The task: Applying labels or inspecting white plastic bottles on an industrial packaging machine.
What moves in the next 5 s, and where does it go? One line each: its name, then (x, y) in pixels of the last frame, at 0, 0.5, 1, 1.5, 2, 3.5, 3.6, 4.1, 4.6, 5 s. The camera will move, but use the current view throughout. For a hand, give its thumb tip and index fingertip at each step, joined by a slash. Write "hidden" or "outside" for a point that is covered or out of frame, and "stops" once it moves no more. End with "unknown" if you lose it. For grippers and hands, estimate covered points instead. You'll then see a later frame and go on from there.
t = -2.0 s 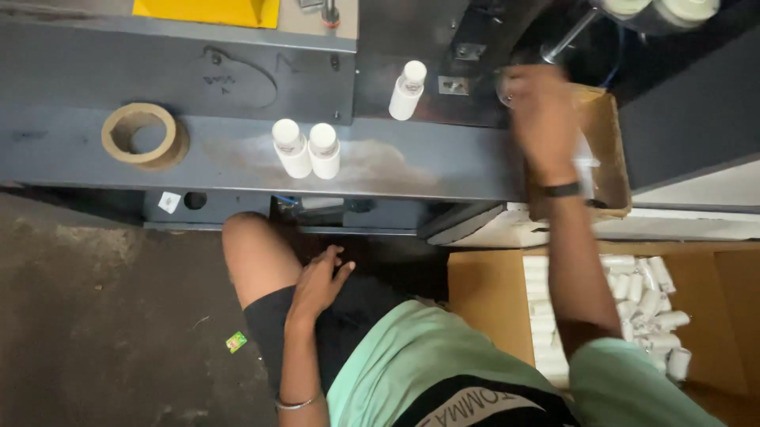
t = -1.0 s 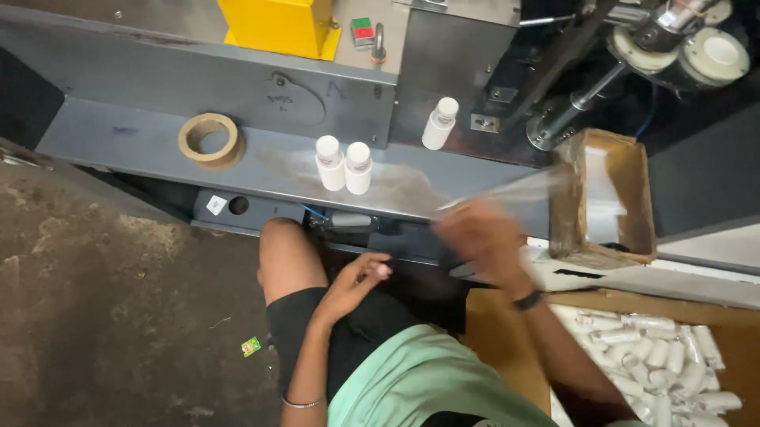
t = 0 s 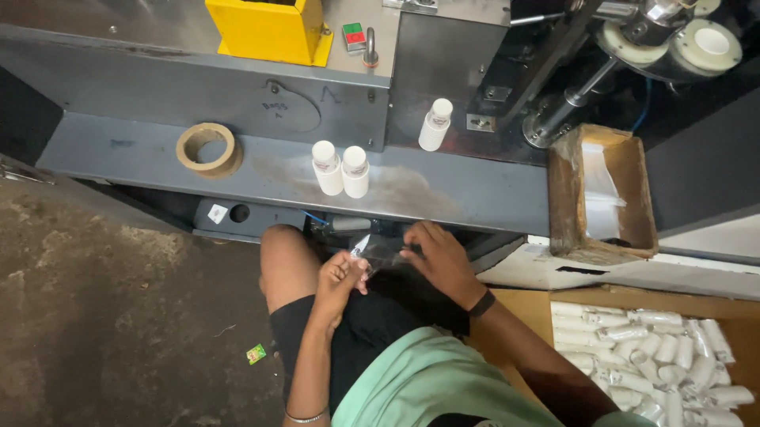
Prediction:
white paper cup stack: (355, 172) (355, 172) (355, 172) (366, 183) (427, 259) hidden hidden hidden hidden hidden
white paper cup stack: (435, 126) (435, 126) (435, 126) (435, 126) (435, 126) (435, 126) (435, 126) (435, 126) (377, 208) (369, 251)
white paper cup stack: hidden hidden hidden hidden hidden hidden hidden (417, 162) (407, 182) (389, 218)
clear plastic sleeve: (380, 254) (359, 262) (394, 299) (370, 191) (443, 256) hidden hidden hidden hidden hidden
left hand: (365, 265)/(366, 267) (364, 275)/(360, 286) (392, 292)/(396, 295) (371, 225)/(369, 202) (370, 277)/(369, 258) (348, 267)/(350, 268) (367, 277)/(364, 277) (374, 290)/(366, 285) (363, 270)/(358, 252) (350, 252)/(371, 248)
right hand: (398, 257)/(410, 240) (377, 279)/(376, 282) (397, 315)/(397, 308) (383, 190)/(382, 180) (348, 311)/(350, 300) unknown

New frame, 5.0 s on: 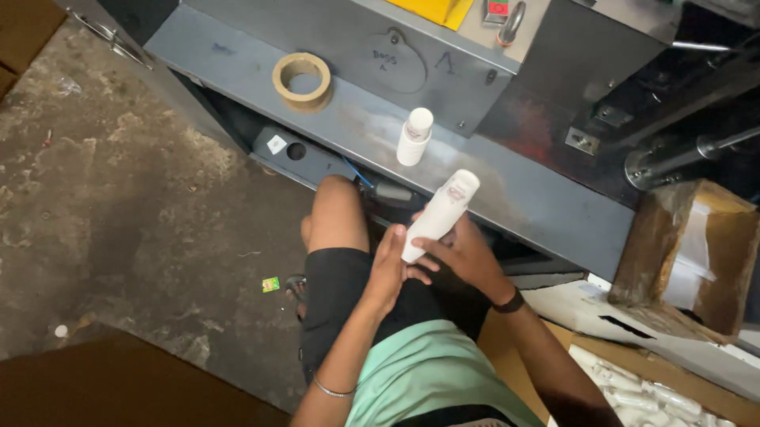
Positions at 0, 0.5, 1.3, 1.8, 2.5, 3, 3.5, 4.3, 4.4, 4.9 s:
white paper cup stack: (425, 235) (387, 235) (412, 261) (548, 138) stops
white paper cup stack: (446, 206) (438, 153) (437, 145) (437, 145) (437, 145) (437, 145) (437, 145) (437, 145) (437, 145) (446, 142)
clear plastic sleeve: hidden hidden hidden hidden (715, 198) (452, 218) (453, 250) (411, 257) (428, 271) (451, 148)
left hand: (397, 228)/(416, 230) (392, 236)/(387, 226) (387, 242)/(410, 221) (386, 234)/(408, 232) (419, 251)/(421, 253) (421, 249)/(434, 253) (434, 271)/(429, 271) (410, 264)/(415, 260) (424, 270)/(431, 273) (440, 181)/(447, 166)
right hand: (421, 239)/(428, 208) (427, 176)/(451, 145) (406, 267)/(407, 234) (608, 142)/(639, 112) (734, 200)/(740, 212) (427, 282)/(431, 273) (456, 244)/(462, 239) (433, 274)/(432, 281) (429, 282)/(430, 282) (472, 142)/(464, 127)

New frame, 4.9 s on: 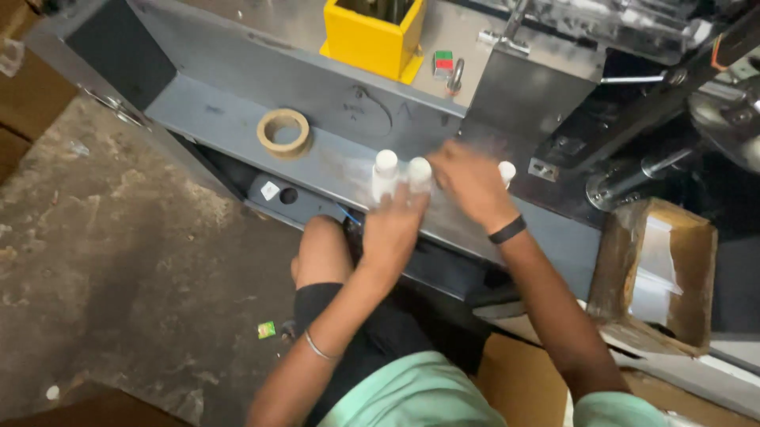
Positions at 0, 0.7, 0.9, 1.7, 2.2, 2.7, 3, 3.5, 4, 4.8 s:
white paper cup stack: (418, 180) (487, 305) (402, 315) (397, 340) (397, 299) hidden hidden hidden hidden hidden
white paper cup stack: hidden hidden hidden hidden hidden hidden hidden (472, 184) (419, 194) (407, 188)
clear plastic sleeve: (419, 186) (491, 307) (407, 305) (395, 339) (396, 298) hidden hidden hidden hidden hidden
left hand: (412, 217)/(418, 203) (402, 287)/(416, 266) (415, 290)/(416, 267) (415, 299)/(419, 287) (349, 262)/(373, 259) (423, 331)/(416, 322) (411, 314)/(406, 311) stops
right hand: (436, 180)/(428, 167) (384, 306)/(391, 300) (420, 295)/(417, 284) (410, 324)/(402, 290) unknown

